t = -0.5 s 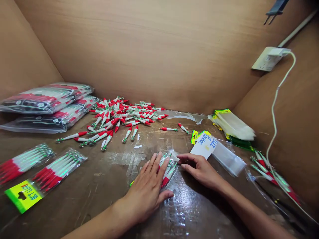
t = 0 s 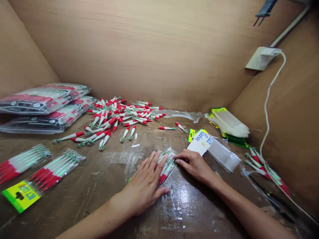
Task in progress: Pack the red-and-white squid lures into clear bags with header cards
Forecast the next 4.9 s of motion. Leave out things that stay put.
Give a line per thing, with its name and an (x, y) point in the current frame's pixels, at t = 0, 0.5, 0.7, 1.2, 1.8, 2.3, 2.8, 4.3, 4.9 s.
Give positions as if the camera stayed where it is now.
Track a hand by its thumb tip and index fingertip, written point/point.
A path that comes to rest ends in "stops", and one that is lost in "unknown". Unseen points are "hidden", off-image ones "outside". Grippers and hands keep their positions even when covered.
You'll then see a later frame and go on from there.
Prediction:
clear bag of squid lures with yellow header: (158, 173) (156, 172) (158, 174) (156, 176) (168, 183) (149, 161) (149, 155) (146, 163) (143, 164)
right hand: (178, 161)/(173, 159) (177, 166)/(174, 164) (178, 169)/(174, 165) (178, 170)/(176, 170) (180, 151)/(173, 152) (170, 137)/(164, 138) (167, 142)/(168, 140) (160, 147)/(161, 146) (159, 146)/(159, 148)

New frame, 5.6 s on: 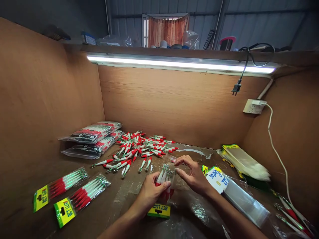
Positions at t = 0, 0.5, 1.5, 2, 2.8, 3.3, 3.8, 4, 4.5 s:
clear bag of squid lures with yellow header: (163, 188) (165, 191) (168, 180) (164, 184) (164, 187) (167, 191) (165, 202) (166, 207) (167, 197)
left hand: (171, 181)/(168, 182) (171, 181)/(170, 181) (166, 175)/(163, 174) (165, 175)/(164, 175) (166, 177)/(166, 177) (170, 181)/(170, 177) (166, 175)/(165, 180) (167, 177)/(166, 180) (167, 182)/(165, 183)
right hand: (177, 169)/(176, 167) (178, 166)/(175, 161) (171, 175)/(173, 177) (168, 178)/(167, 180) (168, 178)/(167, 180) (173, 169)/(171, 169) (170, 174)/(171, 179) (169, 175)/(171, 181) (174, 169)/(176, 175)

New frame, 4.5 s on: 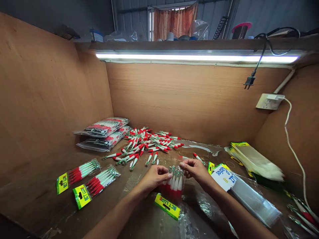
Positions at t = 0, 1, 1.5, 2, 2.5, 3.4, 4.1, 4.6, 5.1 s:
clear bag of squid lures with yellow header: (173, 190) (161, 190) (160, 191) (161, 191) (162, 191) (161, 191) (161, 192) (161, 191) (166, 204)
left hand: (173, 175)/(171, 177) (175, 214)/(170, 183) (175, 208)/(165, 183) (178, 214)/(166, 182) (176, 207)/(165, 182) (175, 210)/(166, 181) unknown
right hand: (180, 164)/(182, 169) (176, 182)/(172, 182) (175, 182)/(172, 180) (176, 183)/(172, 181) (177, 177)/(173, 178) (175, 180)/(173, 180) (175, 182)/(173, 180) (174, 181)/(174, 189) (177, 178)/(172, 179)

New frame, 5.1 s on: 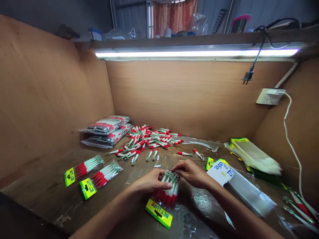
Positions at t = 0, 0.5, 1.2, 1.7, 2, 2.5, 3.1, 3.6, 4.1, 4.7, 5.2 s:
clear bag of squid lures with yellow header: (165, 195) (167, 187) (165, 188) (165, 188) (165, 190) (165, 187) (166, 188) (168, 189) (169, 192) (168, 191) (169, 205)
left hand: (172, 188)/(172, 179) (176, 182)/(174, 181) (174, 187)/(172, 180) (174, 185)/(173, 178) (174, 187)/(172, 180) (174, 182)/(171, 176) (168, 165)/(170, 169) (167, 163)/(170, 167) (169, 165)/(171, 168) (169, 165)/(172, 169) (175, 173)/(179, 176)
right hand: (176, 171)/(171, 173) (182, 168)/(179, 168) (180, 171)/(178, 172) (179, 169)/(177, 169) (180, 170)/(181, 173) (180, 166)/(176, 164) (173, 167)/(174, 161) (173, 166)/(177, 172) (176, 168)/(179, 172) (177, 163)/(177, 156) (175, 169)/(174, 171)

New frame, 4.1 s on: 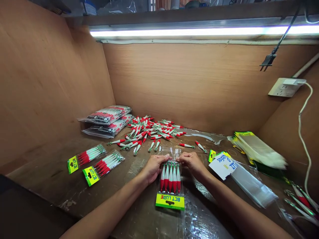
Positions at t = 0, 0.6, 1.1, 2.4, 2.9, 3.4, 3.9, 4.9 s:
clear bag of squid lures with yellow header: (170, 183) (170, 182) (170, 194) (180, 193) (177, 195) (177, 200) (175, 202) (174, 209)
left hand: (171, 156)/(173, 159) (172, 157)/(174, 160) (178, 165)/(181, 167) (181, 164)/(181, 157) (181, 168)/(182, 167) (178, 173)/(177, 175) (177, 188)/(178, 172) (175, 192)/(173, 188)
right hand: (178, 159)/(181, 164) (179, 155)/(179, 148) (177, 160)/(176, 162) unknown

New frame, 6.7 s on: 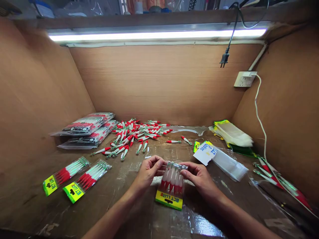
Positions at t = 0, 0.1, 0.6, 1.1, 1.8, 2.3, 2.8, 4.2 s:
clear bag of squid lures with yellow header: (171, 185) (172, 186) (171, 195) (167, 192) (169, 185) (93, 170) (67, 163) (71, 161)
white card with blue handwriting: (205, 153) (205, 153) (205, 153) (205, 153) (205, 153) (205, 153) (209, 150) (163, 172)
red-and-white squid lure: (173, 141) (173, 141) (173, 141) (173, 141) (173, 141) (173, 141) (173, 141) (177, 155)
left hand: (166, 162)/(165, 165) (167, 165)/(167, 162) (163, 170)/(166, 172) (163, 164)/(164, 166) (168, 169)/(172, 171) (105, 170)/(95, 156) (91, 161)/(79, 148) (158, 187)/(164, 162)
right hand: (182, 172)/(177, 166) (182, 171)/(177, 166) (180, 175)/(175, 172) (179, 172)/(174, 168) (178, 174)/(173, 171) (187, 165)/(184, 157) (210, 147)/(207, 142) (183, 155)/(182, 153)

